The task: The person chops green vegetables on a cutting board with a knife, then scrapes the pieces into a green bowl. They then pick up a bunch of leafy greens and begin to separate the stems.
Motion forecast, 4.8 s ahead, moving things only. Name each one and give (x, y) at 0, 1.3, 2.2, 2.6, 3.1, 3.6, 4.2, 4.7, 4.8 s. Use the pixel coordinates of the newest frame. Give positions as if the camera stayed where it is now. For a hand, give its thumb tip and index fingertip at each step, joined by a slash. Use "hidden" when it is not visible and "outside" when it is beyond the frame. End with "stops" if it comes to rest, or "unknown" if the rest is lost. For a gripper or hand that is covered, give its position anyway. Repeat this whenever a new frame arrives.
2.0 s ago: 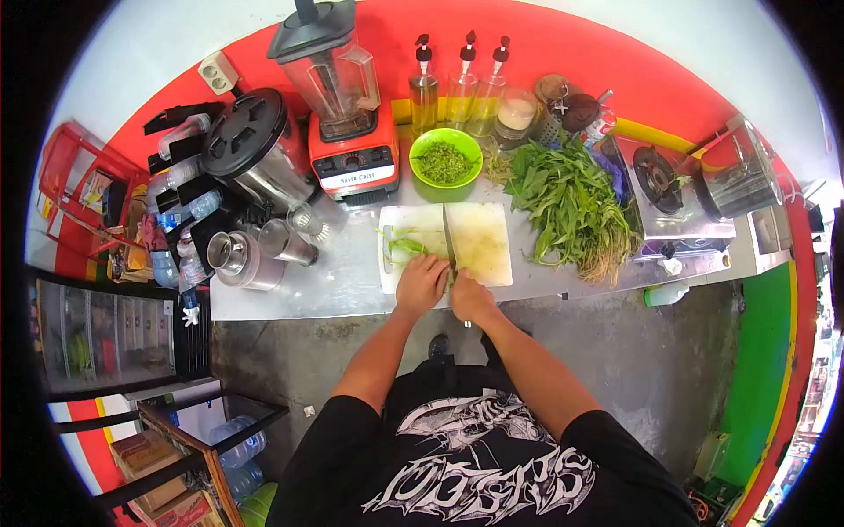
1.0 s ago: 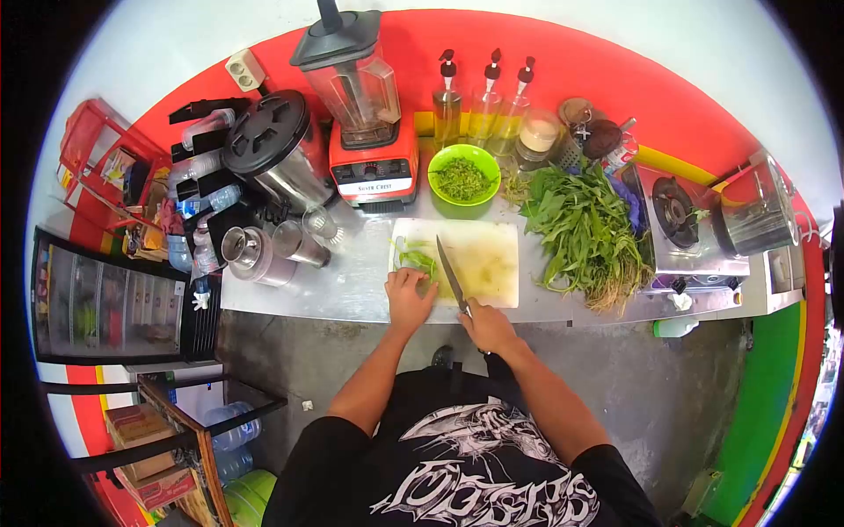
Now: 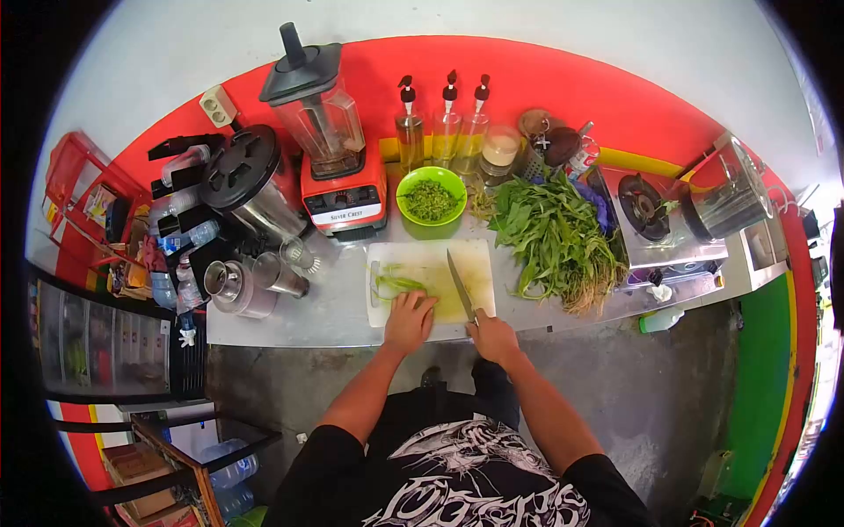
kitchen knife: (463, 294) (455, 287) (449, 287) (447, 284) (445, 291) (438, 285) stops
right hand: (470, 323)/(480, 314) (459, 316)/(471, 313) (451, 320)/(464, 315) (455, 322)/(464, 312) (445, 323)/(458, 320) stops

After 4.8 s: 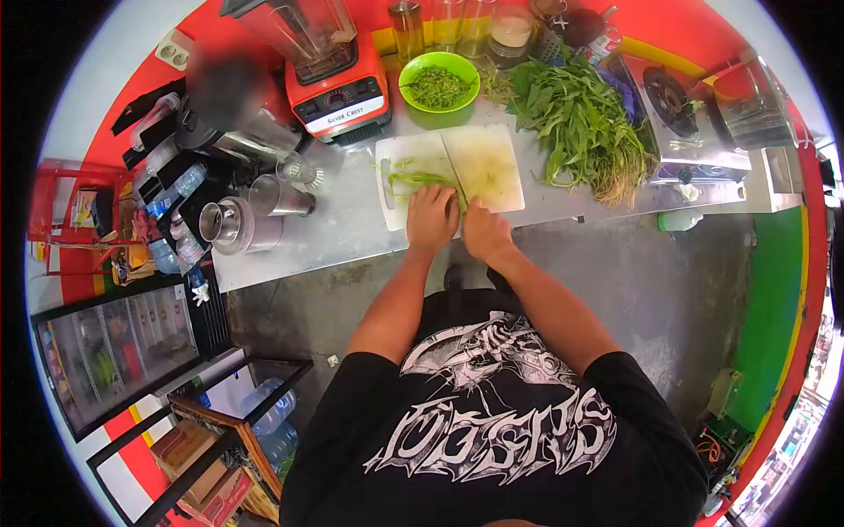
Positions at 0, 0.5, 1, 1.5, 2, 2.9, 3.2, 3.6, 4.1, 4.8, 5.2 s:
kitchen knife: (458, 178) (456, 178) (456, 182) (455, 185) (492, 180) (494, 183) (464, 192) (477, 186) (485, 191) (479, 187) (480, 196)
small bunch of thin green stems: (455, 194) (453, 193) (452, 194) (452, 199) (424, 197) (428, 204) (424, 202) (423, 207) (459, 203) (451, 194) (452, 200)
left hand: (455, 198)/(452, 192) (455, 198)/(452, 191) (455, 198)/(451, 190) (454, 197)/(450, 190) (432, 191)/(432, 186) (434, 204)/(432, 198) (430, 200)/(427, 192) (429, 206)/(427, 198) (465, 205)/(463, 193) (438, 200)/(438, 192) (440, 199)/(438, 196)
right hand: (471, 218)/(479, 209) (470, 215)/(478, 205) (470, 224)/(476, 213) (466, 223)/(475, 217) (492, 206)/(503, 200) (490, 209)/(502, 203) (462, 212)/(473, 208) (471, 215)/(485, 210) (496, 218)/(507, 213) (489, 221)/(501, 218) (492, 235)/(499, 227)

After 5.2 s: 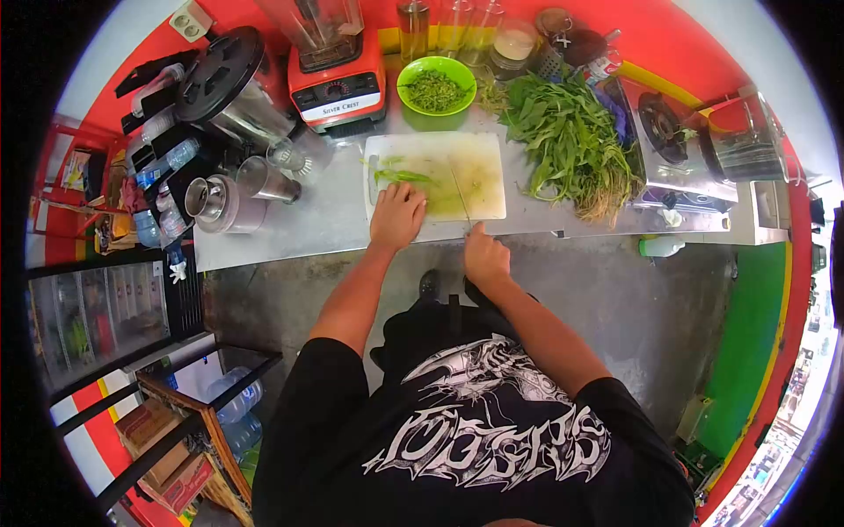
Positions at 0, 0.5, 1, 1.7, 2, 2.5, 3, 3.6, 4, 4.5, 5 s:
kitchen knife: (463, 202) (456, 190) (455, 191) (453, 181) (449, 182) (445, 183) (450, 194) (445, 186) (444, 192) (442, 185) (440, 183)
right hand: (471, 241)/(479, 234) (467, 228)/(476, 220) (463, 228)/(473, 221) (456, 208)/(471, 205) (457, 222)/(468, 215) (452, 221)/(463, 214) (451, 224)/(466, 224) (454, 223)/(462, 217) (453, 229)/(462, 220) (448, 223)/(460, 219) (449, 221)/(457, 215)

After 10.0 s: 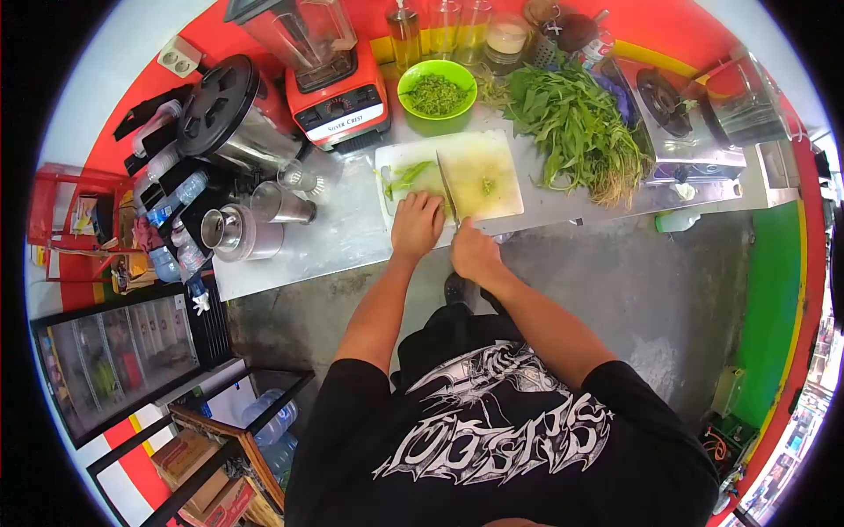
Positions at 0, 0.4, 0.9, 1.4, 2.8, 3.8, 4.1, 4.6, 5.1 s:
kitchen knife: (450, 196) (447, 195) (445, 196) (442, 189) (501, 183) (499, 190) (493, 194) (481, 175) (467, 183)
small bunch of thin green stems: (444, 204) (444, 206) (444, 206) (444, 205) (449, 216) (396, 200) (381, 190) (441, 194) (446, 199)
left hand: (441, 208)/(439, 198) (441, 207)/(440, 197) (441, 208)/(441, 199) (441, 208)/(441, 198) (454, 218)/(450, 202) (399, 202)/(396, 190) (384, 190)/(384, 182) (440, 201)/(438, 190) (443, 205)/(441, 188)
right hand: (460, 235)/(469, 227) (459, 235)/(467, 227) (454, 233)/(464, 227) (454, 228)/(464, 222) (512, 211)/(518, 203) (509, 217)/(518, 213) (509, 220)/(518, 216) (492, 199)/(501, 194) (476, 211)/(488, 210)

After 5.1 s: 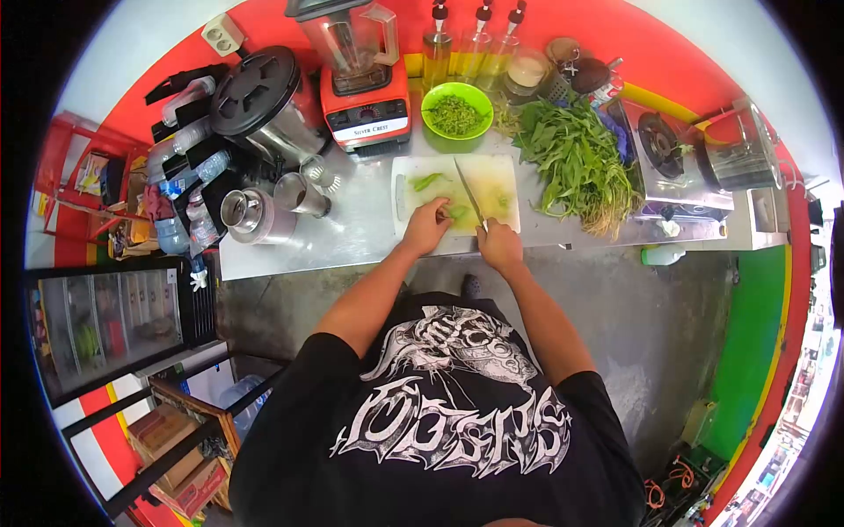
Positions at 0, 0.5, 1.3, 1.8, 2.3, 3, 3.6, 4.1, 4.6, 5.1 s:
left hand: (450, 218)/(450, 202) (437, 225)/(439, 218) (462, 221)/(466, 213) (461, 227)/(468, 221) (457, 226)/(467, 218) (455, 225)/(459, 216) stops
right hand: (479, 226)/(490, 227) (481, 236)/(492, 236) (485, 235)/(494, 234) (481, 237)/(493, 235) (479, 237)/(493, 232) (477, 239)/(491, 236) (469, 235)/(481, 233) stops

